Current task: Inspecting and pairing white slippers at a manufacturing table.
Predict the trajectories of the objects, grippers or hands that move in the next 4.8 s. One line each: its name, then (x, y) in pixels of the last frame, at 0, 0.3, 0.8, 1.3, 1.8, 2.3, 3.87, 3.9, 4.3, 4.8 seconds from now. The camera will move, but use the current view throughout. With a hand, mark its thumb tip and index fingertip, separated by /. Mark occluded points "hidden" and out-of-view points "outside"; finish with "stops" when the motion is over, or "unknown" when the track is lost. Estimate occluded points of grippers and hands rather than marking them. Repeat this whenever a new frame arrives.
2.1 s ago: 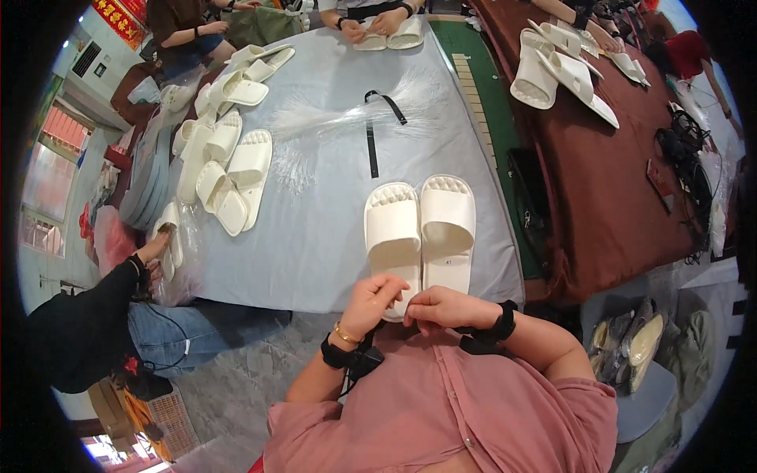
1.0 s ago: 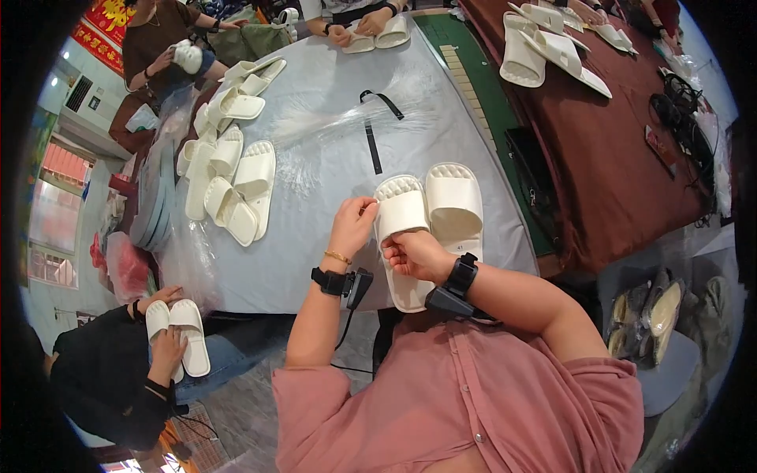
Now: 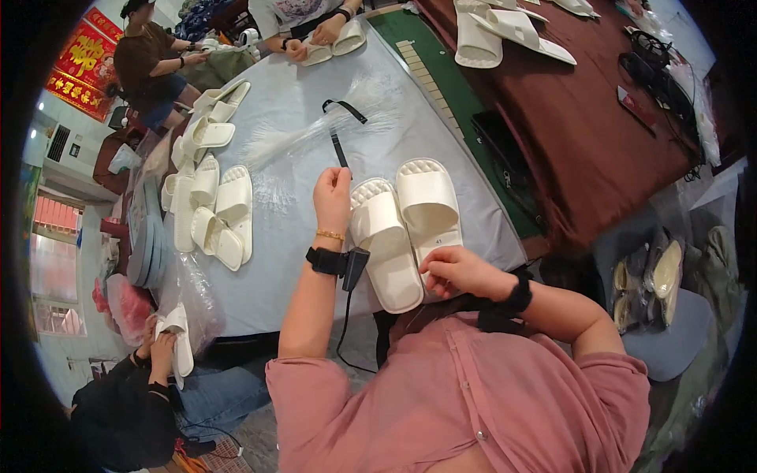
white slipper, right foot: (432, 221) (432, 221) (432, 221) (432, 221) (436, 224) (436, 223) (436, 236) stops
thin clear plastic tie: (367, 209) (411, 206) (411, 222) (411, 225) (413, 201) (416, 196) (399, 181) stops
left hand: (343, 170)/(346, 175) (396, 163)/(392, 166) (402, 169)/(400, 172) (403, 170)/(400, 173) (406, 174)/(403, 178) (414, 180)/(415, 184) (388, 184)/(391, 182) (387, 184)/(391, 182) (388, 186)/(393, 186) (389, 186)/(395, 188)
right hand: (427, 269)/(421, 275) (455, 263)/(449, 259) (441, 284)/(432, 280) (435, 292)/(432, 288) (432, 255)/(431, 251) (429, 244)/(429, 241) (410, 182)/(409, 180) stops

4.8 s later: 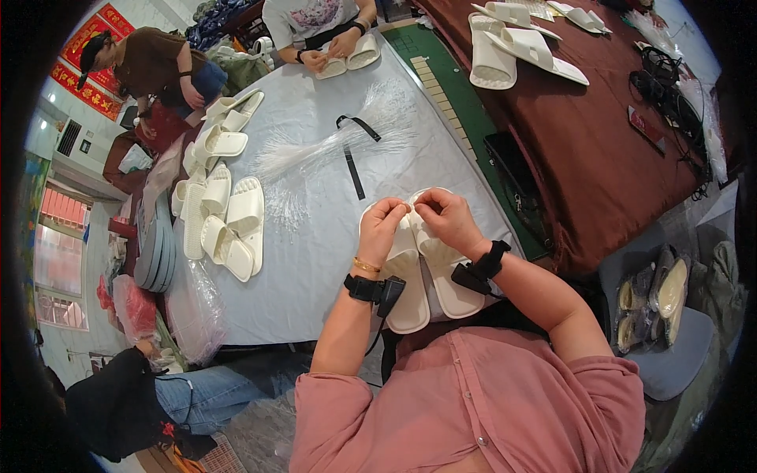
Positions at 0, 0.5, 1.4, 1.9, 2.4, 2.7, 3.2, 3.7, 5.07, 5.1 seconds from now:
white slipper, left foot: (401, 265) (401, 265) (401, 265) (344, 289) (254, 264) (243, 275) stops
white slipper, right foot: (446, 258) (446, 258) (446, 258) (375, 263) (248, 212) (259, 238) stops
white slipper, left foot: hidden hidden (514, 18) (514, 18) (514, 18) (514, 18) (528, 7) (362, 176) (394, 258) (394, 258)
white slipper, right foot: (535, 52) (535, 52) (535, 52) (535, 52) (535, 52) (533, 50) (561, 21) (411, 184) (449, 235) (448, 236)
thin clear plastic tie: (413, 207) (412, 209) (416, 214) (316, 227) hidden hidden hidden hidden hidden hidden
left hand: (401, 206)/(407, 208) (403, 210)/(408, 213) (412, 215)/(414, 218) (298, 214)/(298, 221) (233, 226)/(222, 214) (359, 277)/(349, 260) (369, 279)/(360, 265) (371, 272)/(370, 252) (375, 246)/(367, 241) (370, 239)/(364, 236)
right hand: (420, 207)/(419, 205) (420, 209)/(420, 207) (422, 211)/(423, 210) (458, 193)/(452, 191) (505, 113)/(507, 106) (532, 57)/(551, 50) (564, 36)/(563, 40) (445, 230)/(436, 214) (478, 221)/(479, 210) (478, 221)/(479, 211)

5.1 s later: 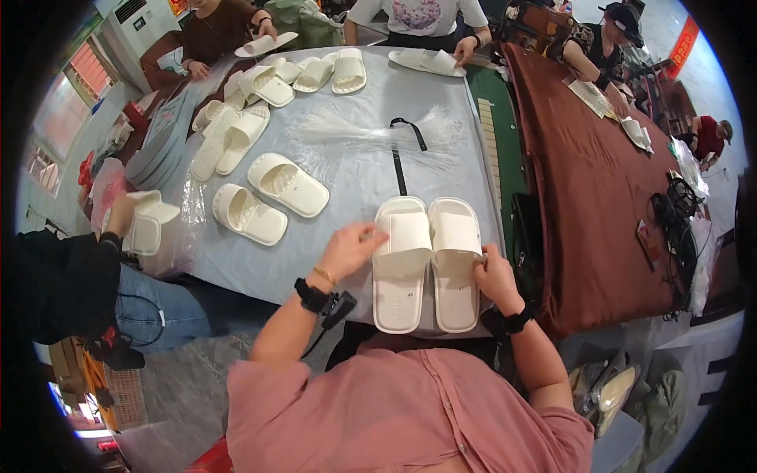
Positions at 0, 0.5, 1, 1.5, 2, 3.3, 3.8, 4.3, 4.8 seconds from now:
thin clear plastic tie: hidden (346, 147) (295, 115) (431, 247) (422, 231) (442, 280) (428, 300) (418, 326) (418, 319)
left hand: (385, 236)/(377, 231) (350, 157)/(343, 157) (273, 99)/(288, 103) (425, 251)/(415, 251) (363, 206)/(360, 204) (406, 280)/(406, 275) (416, 307)/(415, 304) (403, 331)/(399, 328) (404, 322)/(400, 318)
right hand: (480, 262)/(483, 254) (477, 263)/(482, 251) (476, 264)/(481, 253) (441, 268)/(441, 243) (482, 264)/(481, 268) (477, 294)/(478, 281) (443, 308)/(442, 293) (435, 329)/(436, 324) (434, 320)/(436, 316)

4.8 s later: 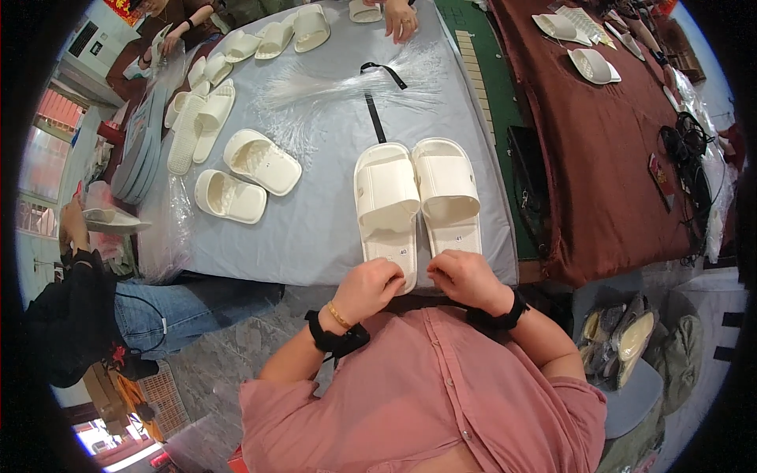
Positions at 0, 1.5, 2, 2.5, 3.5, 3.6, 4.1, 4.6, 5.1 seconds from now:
thin clear plastic tie: (416, 277) (423, 191) (421, 173) (417, 161) stops
left hand: (402, 282)/(398, 278) (374, 157)/(360, 154) (369, 153)/(366, 151) (380, 141)/(378, 143) (410, 157)/(410, 157) stops
right hand: (434, 276)/(435, 272) (490, 181)/(485, 180) (479, 166)/(474, 157) (449, 155)/(445, 149) (433, 161)/(433, 158) stops

